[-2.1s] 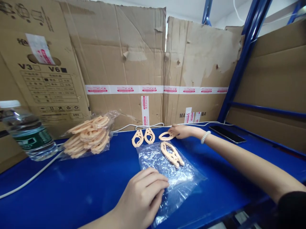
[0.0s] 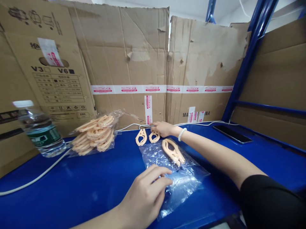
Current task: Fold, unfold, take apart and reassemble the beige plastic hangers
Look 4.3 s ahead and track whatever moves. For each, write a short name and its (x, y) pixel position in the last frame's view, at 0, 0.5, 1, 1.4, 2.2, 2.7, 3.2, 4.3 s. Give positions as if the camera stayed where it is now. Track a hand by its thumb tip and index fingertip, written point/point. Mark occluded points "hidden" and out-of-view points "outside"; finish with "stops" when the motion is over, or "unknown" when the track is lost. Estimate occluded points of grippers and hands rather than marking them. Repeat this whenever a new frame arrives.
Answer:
clear plastic bag: (173, 173) (173, 170) (176, 172) (170, 164) (174, 175) (173, 172) (174, 170) (166, 167)
beige folding plastic hanger: (154, 136) (181, 134) (183, 182) (154, 156) (157, 171) stops
beige folding plastic hanger: (141, 137) (141, 137) (141, 137) (141, 137) (141, 138) (148, 134) (197, 188) (154, 159)
left hand: (162, 182)/(175, 184) (161, 178)/(174, 176) (161, 175)/(174, 170) (162, 179)/(176, 173) (163, 185)/(174, 183) (163, 183)/(175, 182) (161, 176)/(173, 169) (148, 146)/(149, 141)
right hand: (159, 134)/(152, 133) (195, 130)/(189, 129) (210, 214)/(191, 205) (168, 183)/(165, 180) (146, 135)/(135, 135) (156, 130)/(152, 132) outside/(207, 220) (171, 177)/(159, 166)

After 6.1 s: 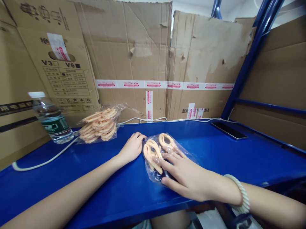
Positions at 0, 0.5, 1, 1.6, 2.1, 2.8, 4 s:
clear plastic bag: (164, 158) (164, 156) (165, 155) (167, 155) (166, 153) (166, 165) (132, 132)
beige folding plastic hanger: (168, 146) (168, 146) (168, 146) (168, 146) (170, 147) (173, 160) (138, 131)
beige folding plastic hanger: (169, 143) (169, 143) (169, 143) (169, 143) (171, 144) (174, 157) (138, 129)
beige folding plastic hanger: (153, 156) (153, 156) (153, 156) (153, 156) (154, 153) (153, 167) (125, 134)
beige folding plastic hanger: (153, 154) (153, 154) (153, 154) (153, 154) (155, 151) (154, 164) (126, 132)
left hand: (141, 141)/(147, 139) (143, 141)/(151, 139) (141, 143)/(150, 138) (137, 156)/(155, 142) (152, 168)/(154, 165) (143, 179)/(150, 170) (131, 148)/(123, 144)
right hand: (163, 181)/(153, 159) (164, 166)/(166, 168) (157, 172)/(154, 149) (204, 167)/(195, 150) (190, 151)/(189, 155) (185, 161)/(185, 158) (143, 142)/(144, 138)

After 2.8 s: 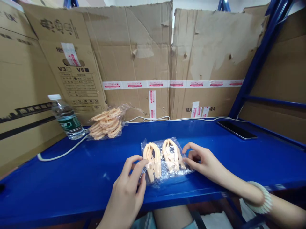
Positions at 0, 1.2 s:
clear plastic bag: (164, 162) (134, 130)
beige folding plastic hanger: (172, 157) (140, 130)
beige folding plastic hanger: (174, 155) (141, 128)
beige folding plastic hanger: (152, 163) (129, 132)
beige folding plastic hanger: (153, 160) (129, 130)
left hand: (142, 174)/(149, 166) (133, 145)/(126, 141)
right hand: (183, 159)/(184, 156) (145, 140)/(147, 136)

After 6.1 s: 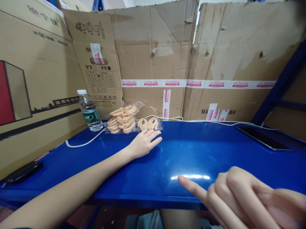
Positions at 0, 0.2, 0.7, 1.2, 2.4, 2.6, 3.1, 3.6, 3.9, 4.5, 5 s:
clear plastic bag: (149, 125) (149, 125) (151, 123) (151, 124) (163, 139) (167, 142) (169, 142) (172, 143) (172, 144) (174, 146) (178, 148)
beige folding plastic hanger: (153, 125) (153, 125) (154, 123) (153, 124) hidden hidden (167, 135) (166, 135) (167, 136) (171, 139) (175, 139)
beige folding plastic hanger: (153, 123) (153, 123) (155, 121) (154, 123) (167, 131) (169, 132) (168, 133) (167, 133) (167, 134) (172, 136) (175, 137)
beige folding plastic hanger: (143, 125) (143, 125) (143, 123) (145, 127) (162, 143) (164, 144) (164, 145) (166, 146) (166, 147) (169, 152) (172, 154)
beige folding plastic hanger: (143, 123) (143, 123) (143, 121) (145, 125) (163, 141) (165, 141) (165, 143) (166, 143) (167, 144) (169, 149) (173, 152)
left hand: (151, 142)/(161, 138) (150, 142)/(161, 139) (148, 134)/(155, 126) (153, 119)/(153, 116) (170, 128)/(173, 130) (167, 129)/(171, 129) (156, 134)/(157, 127) (158, 139)/(156, 130) (158, 140)/(157, 131) (162, 142)/(164, 134) (165, 146)/(165, 133)
right hand: (273, 211)/outside (235, 192)/(247, 219) (170, 163)/(173, 155) (175, 160)/(175, 157) (181, 148)/(172, 138) (186, 148)/(171, 135) (199, 144)/(186, 150) (184, 141)/(175, 140) (180, 139)/(172, 137) (180, 141)/(175, 141) (176, 145)/(173, 144)

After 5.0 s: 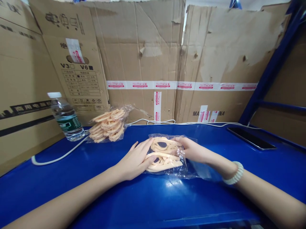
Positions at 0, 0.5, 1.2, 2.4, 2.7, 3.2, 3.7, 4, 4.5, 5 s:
clear plastic bag: (170, 156) (170, 154) (166, 146) (162, 151) (165, 154) (173, 162) (175, 164) (176, 164) (176, 163) (164, 152)
beige folding plastic hanger: (166, 148) (169, 146) (196, 115) (174, 136) stops
beige folding plastic hanger: (166, 145) (169, 143) (197, 111) (174, 134) stops
beige folding plastic hanger: (164, 165) (163, 165) (160, 160) (157, 161) (157, 161) (158, 164) (160, 165) (162, 161) (162, 157) (165, 148)
beige folding plastic hanger: (164, 162) (164, 162) (161, 157) (158, 158) (158, 158) (158, 161) (161, 161) (162, 157) (165, 152) (172, 140)
left hand: (155, 156)/(155, 140) (155, 154)/(154, 140) (150, 149)/(148, 137) (141, 146)/(140, 153) (141, 147)/(139, 155) (143, 144)/(141, 152) (145, 144)/(143, 152) (145, 144)/(143, 152) (146, 143)/(143, 152) (140, 136)/(138, 143)
right hand: (167, 154)/(165, 152) (177, 148)/(169, 140) (203, 119)/(197, 114) (183, 150)/(173, 150) (175, 157)/(167, 152) (171, 167)/(166, 155) (168, 170)/(165, 160) (170, 164)/(165, 152) (170, 158)/(165, 143) (177, 147)/(172, 135)

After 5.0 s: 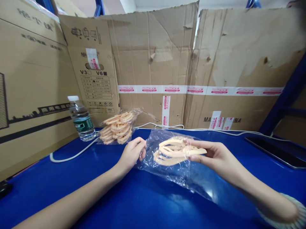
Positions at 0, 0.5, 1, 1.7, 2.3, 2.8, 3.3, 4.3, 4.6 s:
clear plastic bag: (172, 160) (148, 125) (139, 122) (124, 118) stops
beige folding plastic hanger: (184, 144) (184, 144) (184, 144) (184, 144) (187, 141) (177, 132) stops
beige folding plastic hanger: (184, 141) (184, 141) (184, 141) (184, 141) (187, 138) (177, 129) stops
beige folding plastic hanger: (175, 156) (192, 129) (192, 128) (192, 162) (203, 157) (178, 135) (174, 134) stops
beige folding plastic hanger: (182, 149) (202, 126) (198, 126) (185, 153) (189, 150) (170, 133) (165, 134) (173, 161) (173, 165)
left hand: (147, 141)/(145, 148) (114, 113)/(115, 120) unknown
right hand: (188, 157)/(182, 143) (208, 133)/(203, 121) (203, 132)/(199, 122) (193, 159)/(185, 151) (205, 140)/(199, 137) (200, 144)/(195, 141) (197, 145)/(192, 142) (184, 171)/(179, 165) (187, 165)/(178, 161)

